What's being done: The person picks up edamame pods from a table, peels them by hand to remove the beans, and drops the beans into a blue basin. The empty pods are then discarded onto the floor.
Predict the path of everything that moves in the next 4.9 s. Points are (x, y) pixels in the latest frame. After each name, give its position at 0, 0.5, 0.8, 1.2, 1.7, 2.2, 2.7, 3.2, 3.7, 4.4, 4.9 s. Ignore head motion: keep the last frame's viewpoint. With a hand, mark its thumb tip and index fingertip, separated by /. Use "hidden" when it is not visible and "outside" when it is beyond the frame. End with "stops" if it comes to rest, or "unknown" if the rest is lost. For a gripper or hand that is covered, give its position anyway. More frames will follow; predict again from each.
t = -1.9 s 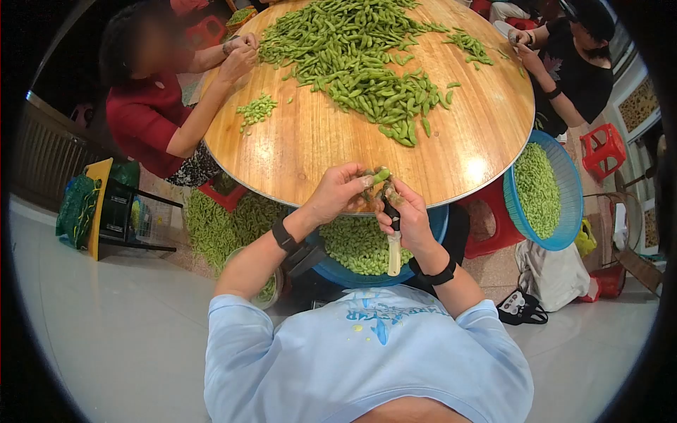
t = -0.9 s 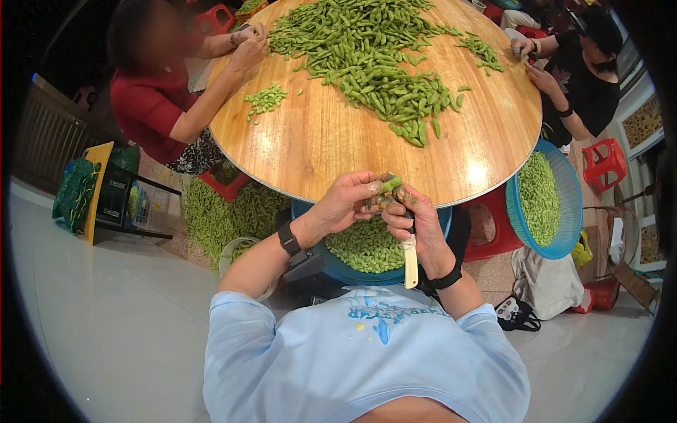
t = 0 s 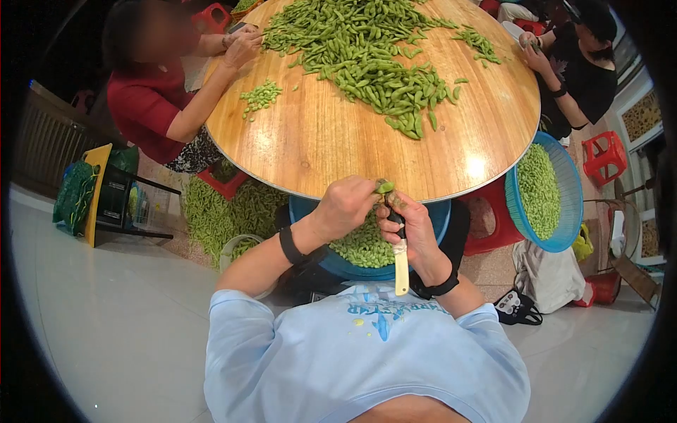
small knife with black and cream body: (401, 246) (397, 242) (404, 202) (406, 212) (413, 227) (401, 232) (413, 264) (411, 232) (405, 238) (404, 243) (396, 241)
green edamame pod: (385, 187) (385, 186) (390, 192) (390, 208) (398, 220) hidden hidden hidden hidden hidden hidden
green edamame pod: hidden hidden hidden hidden hidden hidden hidden (401, 163) (394, 180) (385, 185) (383, 194)
left hand: (374, 197)/(376, 189) (375, 180)/(380, 183) (380, 196)/(379, 194) (380, 213)/(380, 208) (376, 231)/(390, 216) (299, 238)/(298, 234) (411, 132)/(421, 127) (390, 166)/(392, 159) (384, 185)/(388, 187) (383, 195)/(385, 182) (374, 198)/(377, 192)
right hand: (395, 198)/(384, 192) (391, 201)/(383, 191) (390, 200)/(397, 182) (396, 211)/(400, 203) (407, 228)/(405, 211) (386, 229)/(386, 221) (403, 229)/(395, 230) (415, 190)/(403, 177) (405, 197)/(390, 184) (400, 194)/(388, 187) (391, 202)/(384, 195)

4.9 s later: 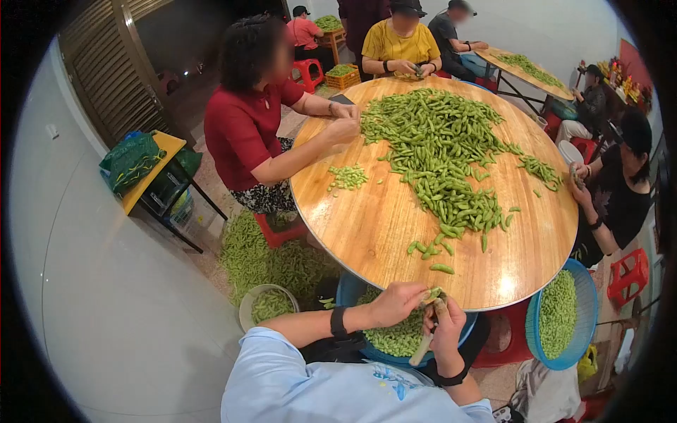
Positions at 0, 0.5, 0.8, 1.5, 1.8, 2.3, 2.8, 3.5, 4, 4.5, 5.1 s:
small knife with black and cream body: (429, 334) (431, 318) (424, 320) (424, 325) (439, 339) (435, 343) (443, 345) (440, 349) (451, 317) (445, 324) (443, 325)
green edamame pod: (432, 295) (424, 310) (413, 318) hidden hidden hidden hidden hidden hidden hidden hidden
green edamame pod: (442, 269) (442, 269) (442, 269) (444, 266) (441, 287) (438, 296) (440, 301) (445, 297) (439, 304) (430, 323) (418, 321)
left hand: (424, 297)/(427, 293) (412, 320)/(417, 313) (397, 329)/(399, 325) (433, 271)/(436, 266) (435, 289)/(436, 290) (431, 298)/(434, 300) (432, 296)/(441, 299) (441, 303)/(446, 297) (426, 314)/(433, 306) (418, 332)/(423, 326) (402, 322)/(409, 320)
right hand: (436, 303)/(432, 296) (425, 313)/(431, 301) (418, 318)/(422, 312) (417, 323)/(418, 308) (453, 305)/(446, 293) (445, 311)/(436, 296) (452, 312)/(442, 299) (452, 311)/(442, 301) (441, 309)/(454, 291) (439, 321)/(444, 312) (433, 327)/(435, 317)

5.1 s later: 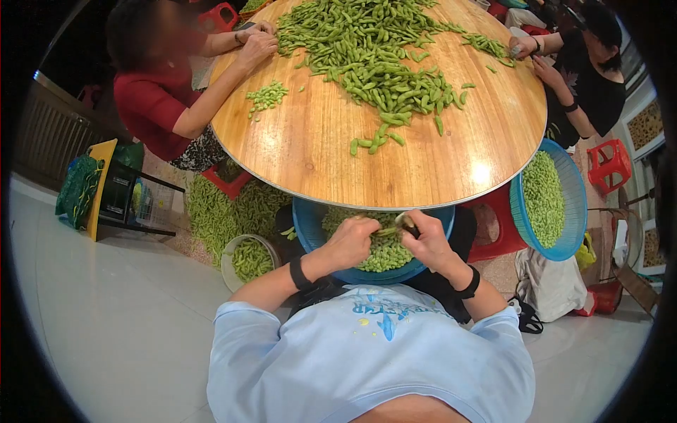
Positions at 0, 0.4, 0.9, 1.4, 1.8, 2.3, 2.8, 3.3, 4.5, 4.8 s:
small knife with black and cream body: (414, 231) (409, 251) (402, 267) (399, 249) (392, 248) (408, 239) (413, 234) (418, 229) (406, 243) (412, 249)
green edamame pod: (353, 147) (353, 147) (351, 144) (383, 191) (384, 198) hidden hidden hidden hidden hidden
green edamame pod: hidden hidden hidden hidden hidden (377, 144) (392, 157) (409, 172) (393, 188) (395, 196)
left hand: (367, 236)/(374, 232) (307, 233)/(311, 231) (344, 148)/(342, 146) (379, 194)/(382, 192) (379, 199)/(382, 197) (300, 212)/(295, 213) (379, 146)/(390, 141) (409, 171)/(409, 170) (388, 197)/(384, 193) (386, 202)/(383, 197)
right hand: (403, 235)/(402, 223) (387, 244)/(384, 241) (394, 231)/(382, 226) (398, 212)/(385, 195) (389, 219)/(383, 194) (403, 211)/(395, 193) unknown

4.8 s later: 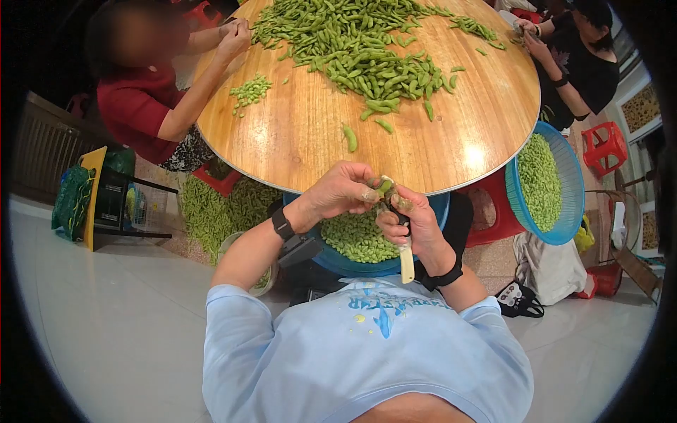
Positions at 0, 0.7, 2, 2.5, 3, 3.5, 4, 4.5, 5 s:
small knife with black and cream body: (405, 241) (403, 242) (406, 236) (401, 238) (403, 236) (402, 241) (404, 222) (397, 217) (391, 238)
green edamame pod: (350, 139) (350, 139) (359, 136) (390, 173) (391, 176) (386, 181) (391, 182) (382, 217) hidden
left hand: (376, 193)/(373, 188) (373, 186)/(379, 188) (352, 136)/(360, 127) (377, 179)/(382, 180) (373, 175)/(380, 176) (371, 192)/(371, 182) (369, 197)/(377, 185) (371, 229)/(374, 221) (270, 236)/(274, 230)
right hand: (399, 197)/(384, 192) (398, 193)/(382, 182) (397, 199)/(387, 194) (400, 190)/(382, 177) (399, 188)/(385, 177) (396, 189)/(390, 190) (388, 191)/(396, 166) (389, 217)/(390, 197) (378, 239)/(377, 232)

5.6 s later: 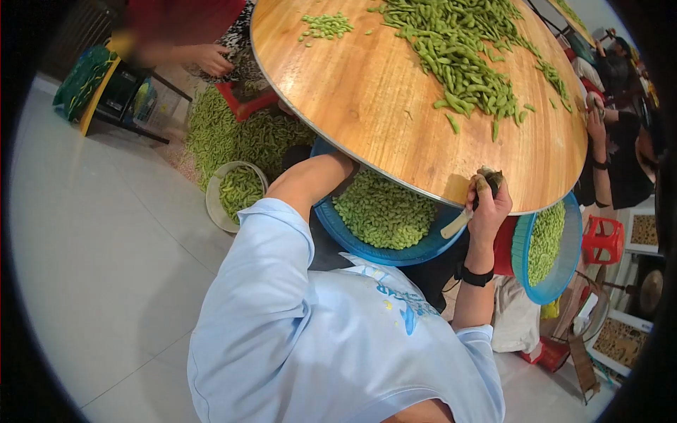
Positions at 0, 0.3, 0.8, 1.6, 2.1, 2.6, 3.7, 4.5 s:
small knife with black and cream body: (468, 214) (469, 213) (471, 214) (470, 214) (446, 226) (443, 225) (433, 255) (431, 257)
green edamame pod: hidden hidden hidden (440, 113) (457, 165) (449, 168) (434, 188) (435, 199)
left hand: (370, 168)/(378, 162) (369, 163)/(375, 156) (273, 185)/(267, 184) (437, 114)/(435, 106) (447, 168)/(453, 164) (438, 164)/(441, 169) (432, 196)/(441, 188) (425, 203)/(425, 205)
right hand: (481, 177)/(480, 173) (481, 179)/(481, 175) (483, 178)/(478, 173) (486, 180)/(481, 164) (464, 183)/(456, 158) (454, 187)/(449, 161) (434, 216)/(426, 210) (441, 220)/(433, 190)

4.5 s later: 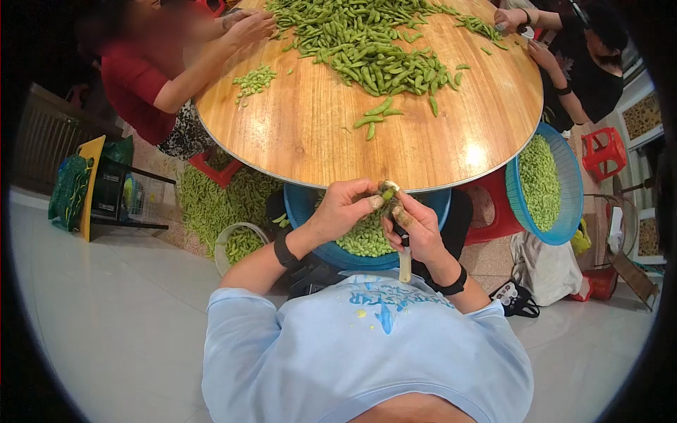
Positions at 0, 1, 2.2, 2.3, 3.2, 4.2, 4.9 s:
small knife with black and cream body: (405, 247) (406, 224) (409, 229) (410, 230) (416, 242) (409, 224) (397, 219)
green edamame pod: (387, 195) (376, 207) hidden hidden hidden hidden hidden
green edamame pod: hidden hidden (398, 175) (398, 174) (398, 189) (392, 195) (384, 212)
left hand: (379, 202)/(381, 203) (365, 205)/(363, 206) (393, 174)/(394, 170) (392, 176)/(392, 170) (385, 183)/(384, 173) (382, 198)/(387, 195) (375, 222)/(380, 217)
right hand: (399, 211)/(384, 187) (388, 223)/(388, 205) (410, 185)/(397, 166) (412, 186)/(398, 165) (414, 197)/(394, 188) (398, 198)/(399, 184) (390, 216)/(393, 206)

